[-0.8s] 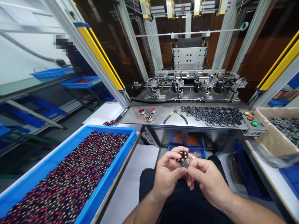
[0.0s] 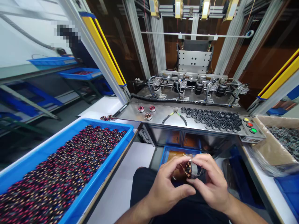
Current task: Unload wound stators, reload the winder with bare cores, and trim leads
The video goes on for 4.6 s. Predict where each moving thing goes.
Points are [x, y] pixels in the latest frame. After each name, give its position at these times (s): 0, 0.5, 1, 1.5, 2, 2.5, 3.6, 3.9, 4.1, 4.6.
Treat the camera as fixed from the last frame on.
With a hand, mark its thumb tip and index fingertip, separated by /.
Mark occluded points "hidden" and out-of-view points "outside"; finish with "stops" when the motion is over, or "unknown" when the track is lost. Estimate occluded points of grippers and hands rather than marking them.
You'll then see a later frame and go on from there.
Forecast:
copper-wound stator: [192, 170] [188, 170] [187, 165] [185, 185] [179, 180] [152, 161] [162, 160] [166, 160] [168, 161] [167, 163]
green and black wire cutters: [175, 116] [175, 116] [175, 116] [175, 116] [175, 116] [171, 115] [189, 196] [193, 193] [191, 186] [185, 186]
left hand: [194, 194]/[190, 160] [192, 183]/[190, 161] [185, 174]/[190, 160] [182, 193]/[190, 180] [177, 191]/[183, 177] [155, 165]/[154, 152] [162, 160]/[164, 152] [171, 167]/[168, 153] [173, 166]/[169, 154] [172, 169]/[169, 156]
right hand: [190, 176]/[192, 162] [198, 174]/[200, 180] [205, 189]/[205, 171] [202, 170]/[198, 175] [191, 188]/[184, 193] [176, 117]/[178, 116] [193, 218]/[183, 194] [193, 216]/[186, 186] [196, 207]/[186, 177] [192, 206]/[180, 177]

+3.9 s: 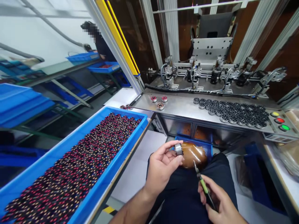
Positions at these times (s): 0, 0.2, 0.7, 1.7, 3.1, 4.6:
copper-wound stator: [178, 149] [179, 151] [179, 153] [178, 159] [181, 163] [181, 161]
green and black wire cutters: [203, 185] [203, 178] [195, 177] [193, 180] [198, 171] [198, 182]
left hand: [183, 157]/[180, 143] [185, 156]/[181, 144] [184, 159]/[181, 146] [177, 163]/[179, 156] [180, 171]/[183, 166] [179, 169]/[176, 159]
right hand: [203, 205]/[197, 176] [206, 199]/[197, 169] [203, 197]/[191, 168] [199, 195]/[188, 170] [201, 187]/[193, 164] [211, 216]/[191, 174]

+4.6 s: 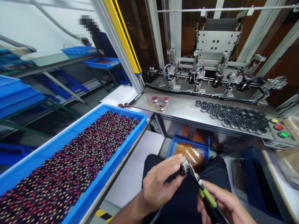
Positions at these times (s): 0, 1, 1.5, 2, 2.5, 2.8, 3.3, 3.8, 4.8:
copper-wound stator: [185, 167] [176, 162] [174, 162] [163, 165] [103, 131] [124, 103] [128, 105] [131, 107] [131, 107]
green and black wire cutters: [205, 192] hidden hidden hidden [182, 106] [182, 105] [181, 106] [181, 105] [183, 107]
red-wound stator: [155, 99] [155, 99] [155, 99] [155, 99] [155, 99] [155, 99] [155, 99] [153, 98] [185, 166]
left hand: [182, 176]/[182, 166] [170, 169]/[170, 146] [166, 165]/[170, 148] [152, 176]/[154, 153] [111, 127]/[106, 124] [126, 99]/[124, 98] [129, 92]/[127, 90] [154, 94]/[154, 91] [185, 173]/[167, 144]

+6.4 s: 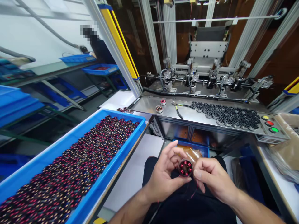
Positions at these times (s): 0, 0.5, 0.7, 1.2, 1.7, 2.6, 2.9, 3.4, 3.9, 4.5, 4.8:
red-wound stator: [185, 168] [188, 164] [190, 164] [189, 160] [190, 169] [187, 165] [189, 167] [187, 167] [189, 170] [194, 177] [195, 175]
left hand: [190, 181]/[177, 143] [188, 174]/[178, 145] [189, 174]/[182, 146] [192, 176]/[193, 153] [196, 176]/[193, 160] [196, 173]/[191, 156] [196, 177]/[193, 158] [193, 177]/[192, 158] [193, 178]/[192, 159] [199, 194]/[201, 171] [201, 192]/[201, 168]
right hand: [192, 172]/[197, 181] [201, 186]/[202, 175] [196, 166]/[200, 173] [200, 169]/[200, 175] [199, 166]/[198, 170] [198, 168]/[198, 170] [199, 167]/[199, 171] [201, 169]/[200, 171] [199, 178]/[197, 181] [204, 200]/[197, 187] [209, 182]/[203, 184]

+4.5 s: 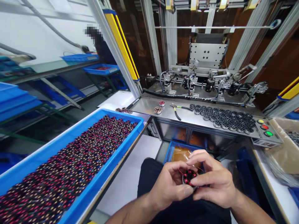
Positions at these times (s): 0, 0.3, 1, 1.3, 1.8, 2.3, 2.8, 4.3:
red-wound stator: [189, 177] [190, 175] [190, 169] [190, 165] [192, 165] [191, 169] [193, 172] [189, 171]
left hand: [193, 194]/[196, 172] [195, 192]/[196, 168] [193, 191]/[189, 157] [187, 172]/[195, 162] [176, 181]/[184, 172] [187, 176]/[192, 169] [196, 186]/[192, 165] [190, 184]/[189, 164]
right hand: [197, 199]/[191, 186] [203, 183]/[197, 184] [201, 172]/[196, 175] [199, 167]/[196, 173] [202, 162]/[199, 171] [202, 173]/[198, 177] [200, 164]/[199, 177] [197, 166]/[197, 178]

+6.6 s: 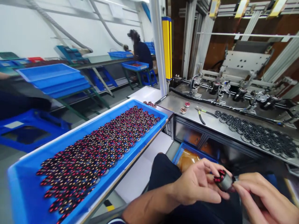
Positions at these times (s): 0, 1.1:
red-wound stator: [224, 180] [232, 175]
left hand: [221, 208]/[215, 177] [224, 180]/[233, 179]

